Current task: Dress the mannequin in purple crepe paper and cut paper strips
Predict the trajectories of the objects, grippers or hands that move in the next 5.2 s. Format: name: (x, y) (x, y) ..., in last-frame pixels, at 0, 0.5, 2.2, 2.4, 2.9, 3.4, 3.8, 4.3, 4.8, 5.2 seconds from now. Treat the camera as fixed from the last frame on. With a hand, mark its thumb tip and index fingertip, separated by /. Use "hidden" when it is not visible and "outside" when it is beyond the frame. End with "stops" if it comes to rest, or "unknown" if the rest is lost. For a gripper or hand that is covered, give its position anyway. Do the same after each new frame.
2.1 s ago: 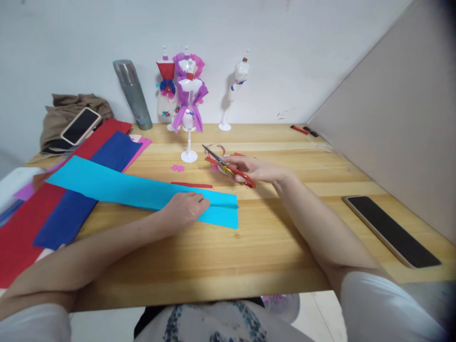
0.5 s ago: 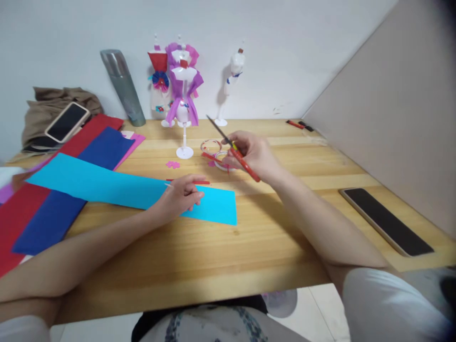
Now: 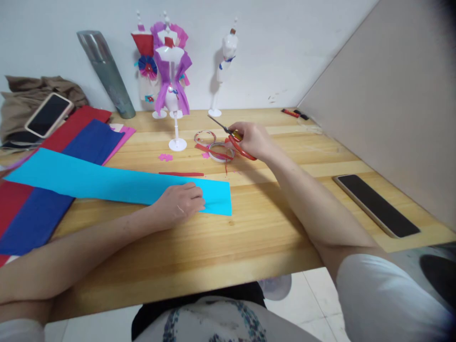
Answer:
red and yellow handled scissors: (234, 139) (244, 157) (240, 175) (238, 176) (239, 176) (239, 175) (238, 173) (239, 177) stops
left hand: (202, 203)/(195, 210) (200, 184)/(193, 193) (188, 187)/(191, 192) (192, 191)/(206, 184) (196, 196)/(213, 191) (204, 206)/(217, 194) (205, 215)/(217, 197) (205, 218)/(217, 200) stops
right hand: (225, 139)/(225, 134) (234, 183)/(228, 167) (240, 179)/(225, 169) (238, 180)/(224, 169) (236, 180)/(227, 171) (237, 178)/(227, 167) (240, 174)/(228, 165) (240, 177)/(231, 173) stops

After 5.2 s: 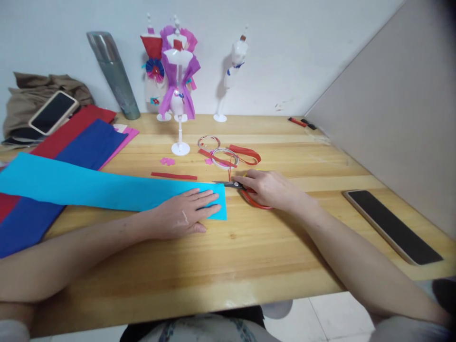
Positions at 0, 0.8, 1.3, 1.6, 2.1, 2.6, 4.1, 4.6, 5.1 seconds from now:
light blue crepe paper sheet: (113, 191) (117, 195) (118, 198) (122, 199) (119, 199) (112, 197) (119, 197) stops
left hand: (204, 230)/(221, 211) (209, 233)/(222, 212) (208, 236)/(220, 214) (211, 239)/(219, 216) (210, 237)/(220, 214) (209, 236)/(222, 215) (210, 239)/(225, 220) (211, 240)/(225, 222) (187, 186)/(184, 188)

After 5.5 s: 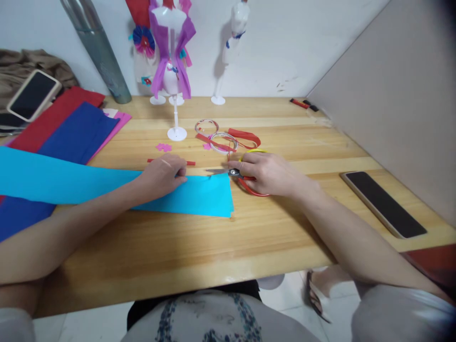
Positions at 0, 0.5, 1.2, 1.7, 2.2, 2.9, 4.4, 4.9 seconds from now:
light blue crepe paper sheet: (113, 183) (112, 182) (114, 182) (115, 180) (117, 185) (119, 187) stops
left hand: (181, 175)/(179, 178) (187, 174)/(177, 179) (192, 176)/(181, 181) (190, 175)/(181, 180) (201, 209)/(198, 208) (197, 199)/(194, 211) (201, 203)/(195, 216) (201, 201)/(197, 213)

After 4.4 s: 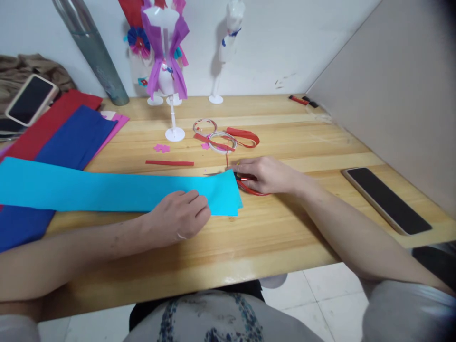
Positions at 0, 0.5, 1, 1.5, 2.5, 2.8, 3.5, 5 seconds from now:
red and yellow handled scissors: (237, 176) (236, 176) (236, 173) (236, 174) (234, 175) (229, 175) (219, 175) (215, 172)
right hand: (240, 179)/(222, 174) (240, 180)/(225, 173) (238, 184)/(226, 181) (238, 184)/(232, 186) (241, 183)/(221, 174) unknown

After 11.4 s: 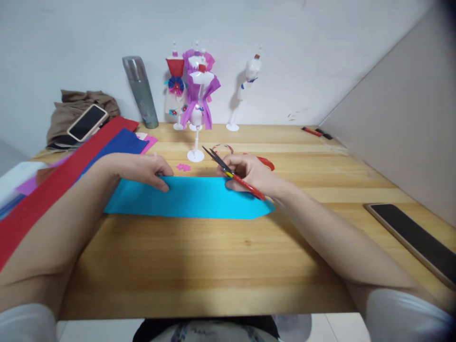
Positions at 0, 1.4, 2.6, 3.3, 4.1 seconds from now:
red and yellow handled scissors: (232, 175) (231, 175) (232, 159) (227, 169) (224, 174)
light blue crepe paper sheet: (178, 198) (197, 176) (167, 144) (166, 148) (161, 147)
right hand: (223, 188)/(222, 177) (202, 188)/(214, 175) (214, 161)/(219, 155) (213, 178)/(220, 173) (208, 186)/(218, 176)

